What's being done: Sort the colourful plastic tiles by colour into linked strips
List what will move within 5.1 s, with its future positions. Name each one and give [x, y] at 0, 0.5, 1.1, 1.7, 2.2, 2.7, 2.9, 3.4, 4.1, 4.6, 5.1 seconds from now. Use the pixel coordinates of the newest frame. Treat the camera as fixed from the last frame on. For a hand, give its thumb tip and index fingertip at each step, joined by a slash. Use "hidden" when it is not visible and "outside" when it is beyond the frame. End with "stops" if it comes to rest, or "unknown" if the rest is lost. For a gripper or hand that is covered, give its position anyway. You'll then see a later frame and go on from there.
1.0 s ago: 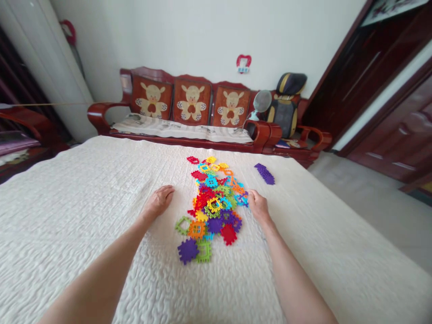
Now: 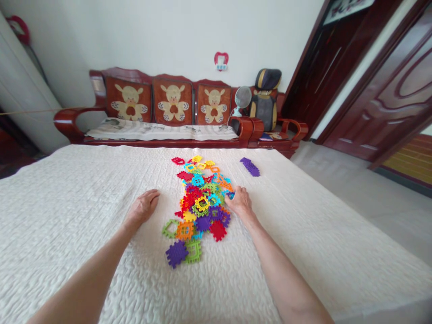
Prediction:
purple frame tile: [231, 195] [238, 188] [256, 172] stops
purple square tile: hidden hidden hidden hidden [190, 187] [190, 187] [190, 187] [190, 189] [189, 189] [201, 178] [251, 190]
left hand: [158, 198]/[161, 195] [159, 194]/[161, 194] [166, 190]/[166, 188] [166, 189]/[167, 188] [166, 189]/[168, 188] [166, 189]/[167, 190] [165, 189]/[167, 190] [169, 194]/[172, 193] stops
right hand: [227, 196]/[233, 190] [234, 188]/[239, 183] [253, 174]/[259, 169] [253, 172]/[260, 168] [216, 173]/[212, 172] [193, 188]/[188, 185] [194, 189]/[188, 186] [185, 195]/[188, 187] [188, 194]/[186, 187] [198, 181]/[199, 172] [245, 190]/[251, 187]

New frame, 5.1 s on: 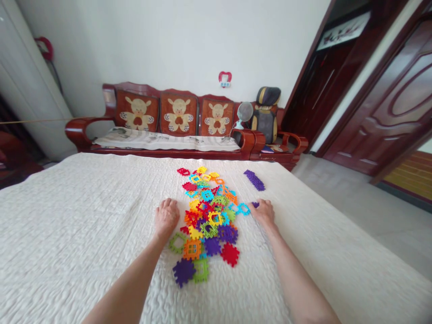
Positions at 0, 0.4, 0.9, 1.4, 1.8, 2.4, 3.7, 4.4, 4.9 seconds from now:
purple square tile: [256, 204] [255, 208] [261, 190] stops
solid purple tile: [184, 272] [184, 272] [184, 272] [184, 272] [184, 272] [184, 272] [183, 269] [186, 245] [186, 222]
solid red tile: [230, 255] [230, 255] [230, 255] [230, 255] [230, 255] [230, 255] [227, 254] [221, 243] [212, 230]
bunch of colourful tiles: [205, 237] [205, 237] [205, 237] [205, 237] [205, 237] [205, 237] [203, 245] [203, 231] [199, 214]
left hand: [175, 207]/[177, 204] [176, 206]/[177, 203] [175, 206]/[177, 204] [175, 206]/[177, 203] [176, 206]/[178, 203] [176, 206]/[178, 204] [190, 270]/[185, 234] [194, 249]/[193, 223] [193, 221]/[188, 208]
right hand: [250, 204]/[255, 200] [260, 213]/[252, 203] [266, 197]/[260, 185] [266, 194]/[264, 182] [263, 195]/[263, 184] [218, 218]/[213, 212] [220, 259]/[222, 227] [215, 242]/[214, 223] [209, 227]/[205, 212]

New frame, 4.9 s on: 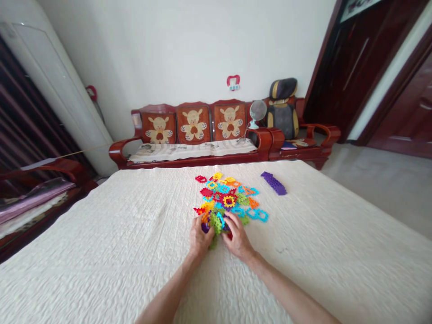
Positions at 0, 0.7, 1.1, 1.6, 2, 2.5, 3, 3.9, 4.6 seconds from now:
solid purple tile: [205, 227] [207, 209] [207, 199] [207, 199] [207, 199] [207, 199] [207, 199] [207, 199] [224, 185]
green frame tile: [206, 235] [206, 235] [206, 235] [206, 235] [208, 225] stops
solid red tile: [229, 234] [224, 220] stops
bunch of colourful tiles: [216, 220] [217, 198] [220, 201] [220, 201] [219, 204] stops
left hand: [211, 226]/[206, 214] [207, 191]/[205, 190] [196, 206]/[196, 202] [212, 228]/[205, 207] [208, 215]/[202, 202] [199, 194]/[201, 196] [205, 193]/[207, 193] [204, 189]/[206, 188] [208, 189]/[210, 189]
right hand: [226, 232]/[221, 218] [230, 195]/[227, 190] [248, 202]/[251, 197] [236, 206]/[239, 196] [232, 217]/[234, 204] [233, 217]/[233, 204] [233, 218]/[232, 205] [227, 207]/[223, 198] [229, 187]/[225, 184]

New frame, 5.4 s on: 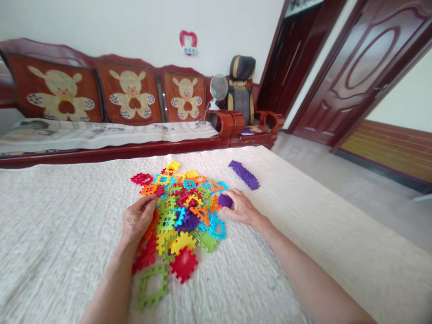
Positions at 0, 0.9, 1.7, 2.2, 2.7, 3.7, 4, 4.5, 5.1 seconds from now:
solid purple tile: [225, 201] [253, 185] [253, 186] [253, 186] [253, 186] [253, 186] [253, 186] hidden hidden
solid purple tile: [189, 221] [189, 221] [191, 222] [192, 222] [197, 214] [233, 193] [232, 197] [249, 183] [256, 187]
right hand: [225, 207]/[221, 194] [245, 187]/[250, 175] [191, 227]/[184, 216] [192, 222]/[183, 216] [198, 213]/[192, 211] [238, 197]/[231, 192] [229, 202]/[232, 187] [245, 185]/[251, 174] [252, 189]/[257, 178]

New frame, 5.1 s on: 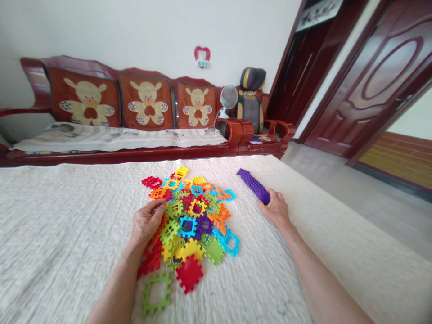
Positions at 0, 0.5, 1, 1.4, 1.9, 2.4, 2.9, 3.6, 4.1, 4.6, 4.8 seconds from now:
purple window tile: [205, 225] [205, 225] [205, 225] [205, 225] [205, 225] [203, 227] [213, 209] [235, 199] [239, 213] stops
left hand: [165, 205]/[165, 203] [164, 205]/[164, 203] [163, 206]/[164, 203] [164, 206]/[165, 203] [161, 202]/[163, 200] [158, 201]/[160, 199] [160, 201]/[161, 198] [159, 201]/[161, 198] [151, 210]/[157, 203] [143, 232]/[154, 221] [144, 228]/[154, 219]
right hand: [261, 200]/[266, 189] [261, 200]/[266, 190] [262, 202]/[266, 190] [260, 199]/[267, 190] [259, 198]/[267, 188] [201, 231]/[198, 218] [212, 206]/[206, 202] [235, 197]/[232, 191] [236, 217]/[237, 203] stops

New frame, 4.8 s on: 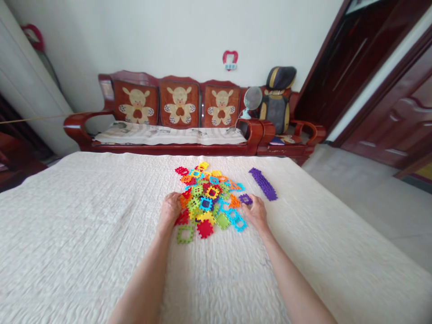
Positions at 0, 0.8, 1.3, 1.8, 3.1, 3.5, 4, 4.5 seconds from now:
purple window tile: [246, 200] [274, 195] stops
purple window tile: hidden hidden hidden hidden [212, 198] [212, 198] [239, 196] [251, 208]
left hand: [178, 200]/[183, 196] [179, 199]/[184, 197] [179, 199]/[183, 197] [179, 199]/[183, 196] [179, 199]/[184, 196] [186, 199]/[192, 194] [216, 208]/[216, 202] [235, 208]/[236, 204]
right hand: [244, 203]/[247, 195] [271, 198]/[276, 191] [270, 200]/[276, 193] [250, 197]/[248, 192] [211, 201]/[212, 194] [216, 201]/[214, 198] [247, 197]/[243, 194] [251, 210]/[249, 200]

